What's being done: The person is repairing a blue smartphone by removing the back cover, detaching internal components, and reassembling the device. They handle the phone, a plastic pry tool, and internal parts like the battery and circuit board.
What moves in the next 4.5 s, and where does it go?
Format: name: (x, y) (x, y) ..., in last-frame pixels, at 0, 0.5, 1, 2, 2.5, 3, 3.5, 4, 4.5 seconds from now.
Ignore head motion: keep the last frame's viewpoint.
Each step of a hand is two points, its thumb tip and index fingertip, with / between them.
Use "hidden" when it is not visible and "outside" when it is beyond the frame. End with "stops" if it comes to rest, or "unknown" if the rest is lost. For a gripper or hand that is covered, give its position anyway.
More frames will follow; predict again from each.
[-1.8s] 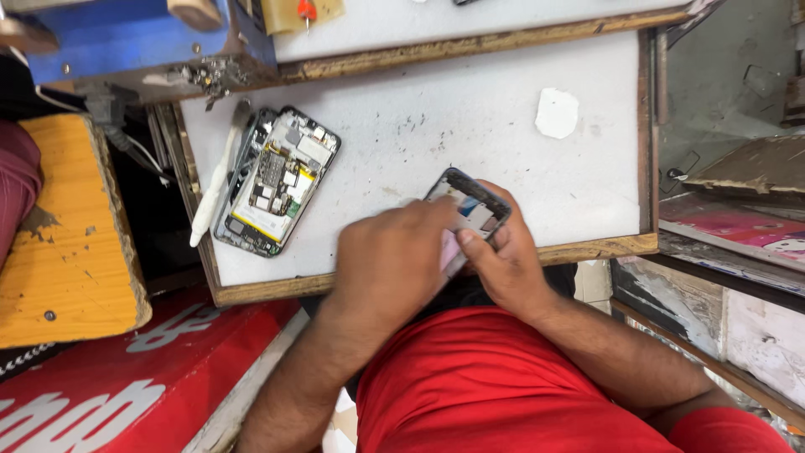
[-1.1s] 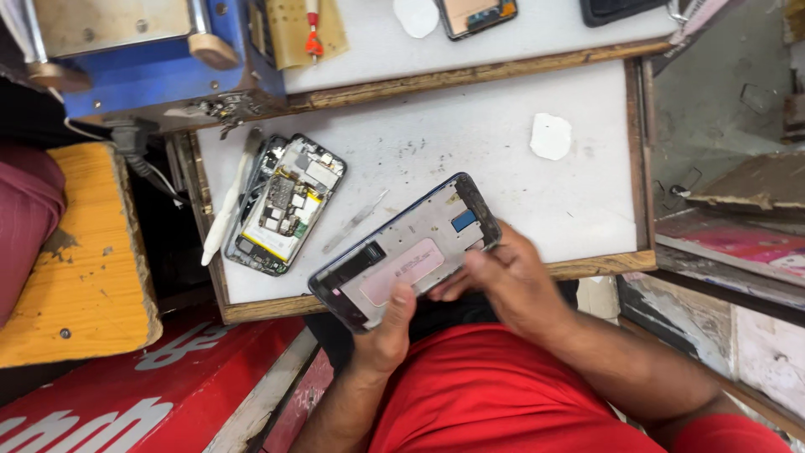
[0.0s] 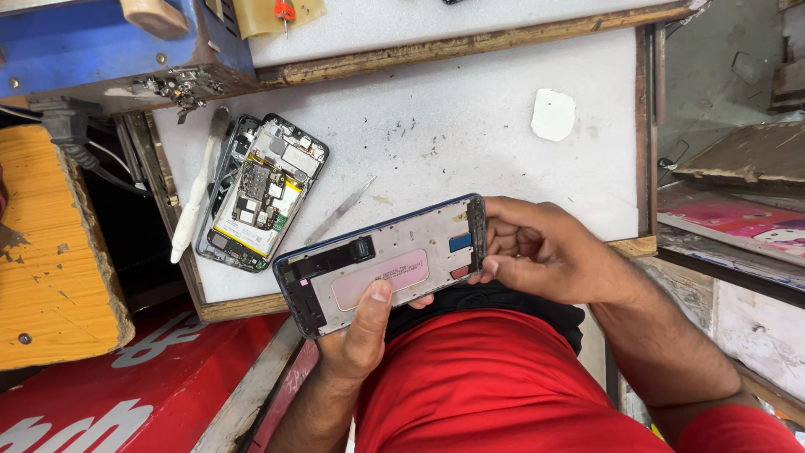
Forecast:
blue smartphone with exposed inner frame: (380, 266) (379, 261) (393, 271) (391, 275) (434, 293) (368, 256) (380, 280) (476, 348) (442, 323)
left hand: (383, 284)/(391, 244) (374, 280)/(379, 240) (391, 292)/(404, 255) (395, 299)/(406, 265) (437, 312)/(434, 277) (370, 278)/(388, 250) (389, 311)/(404, 274) (456, 352)/(463, 313) (442, 345)/(439, 295)
right hand: (488, 262)/(462, 214) (494, 268)/(462, 201) (501, 234)/(472, 205) (510, 219)/(485, 201) (498, 207)/(499, 201) (505, 253)/(526, 263) (497, 266)/(474, 224) (486, 267)/(484, 251) (490, 268)/(479, 256)

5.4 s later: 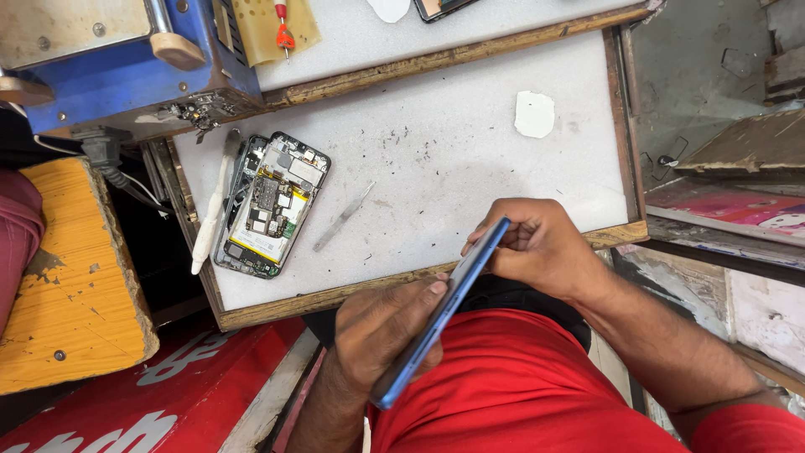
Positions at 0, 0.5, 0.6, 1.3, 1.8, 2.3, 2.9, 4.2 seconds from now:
blue smartphone with exposed inner frame: (443, 312) (451, 316) (447, 310) (453, 276) (352, 241) (408, 289) (458, 317) (441, 295)
left hand: (447, 336)/(437, 284) (455, 337)/(443, 286) (452, 321)/(439, 280) (449, 285)/(434, 254) (362, 278)/(383, 245) (417, 310)/(408, 261) (466, 308)/(448, 286) (457, 304)/(438, 275)
right hand: (479, 257)/(479, 249) (488, 249)/(483, 238) (481, 244)/(479, 234) (466, 205)/(478, 197) (477, 287)/(483, 285) (483, 240)/(464, 227) (486, 224)/(466, 227) (492, 232)/(470, 226)

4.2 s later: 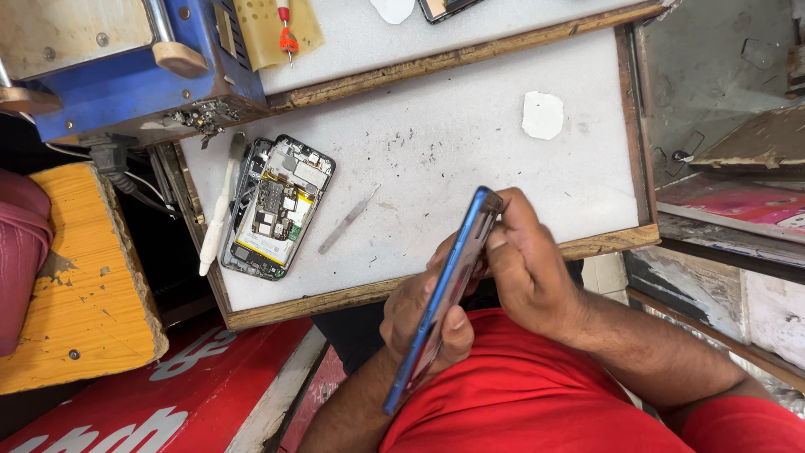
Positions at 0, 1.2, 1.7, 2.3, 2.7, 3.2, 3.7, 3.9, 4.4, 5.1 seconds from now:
blue smartphone with exposed inner frame: (443, 297) (433, 221) (462, 258) (498, 338) (504, 334) (495, 286) (486, 235) (482, 214) (503, 351) (508, 365)
thin metal pry blade: (348, 220) (348, 220) (348, 220) (348, 220) (348, 220) (348, 220) (348, 220) (348, 220) (391, 218) (501, 346)
left hand: (459, 305)/(438, 277) (427, 237)/(412, 220) (433, 238)/(429, 224) (486, 334)/(466, 311) (500, 315)/(490, 294) (515, 308)/(497, 287) (495, 297)/(483, 282) (394, 238)/(373, 212) (364, 250)/(364, 233) (471, 379)/(476, 352)
right hand: (494, 233)/(471, 226) (534, 231)/(504, 195) (526, 222)/(495, 203) (543, 308)/(504, 292) (528, 303)/(493, 272) (533, 288)/(511, 262) (535, 273)/(519, 250) (560, 184)/(543, 155) (539, 309)/(508, 302) (545, 328)/(506, 303)

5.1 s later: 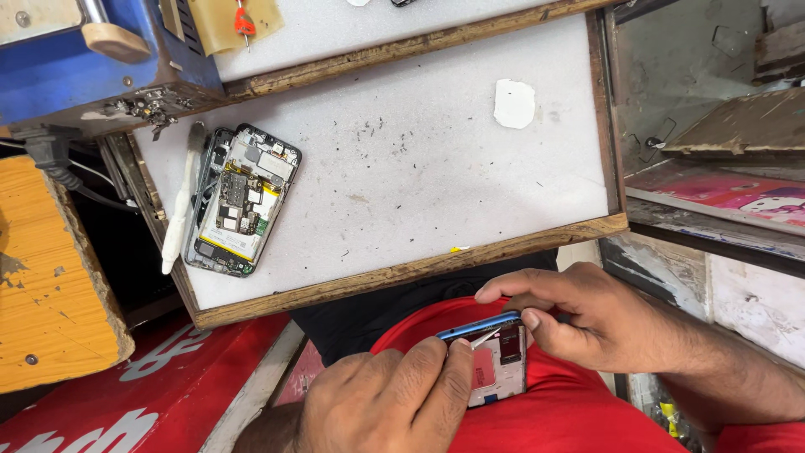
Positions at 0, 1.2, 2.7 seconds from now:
left hand: (452, 375)/(456, 348) (425, 352)/(450, 324) (531, 404)/(498, 385)
right hand: (527, 320)/(488, 295) (537, 330)/(528, 324) (510, 348)/(511, 329)

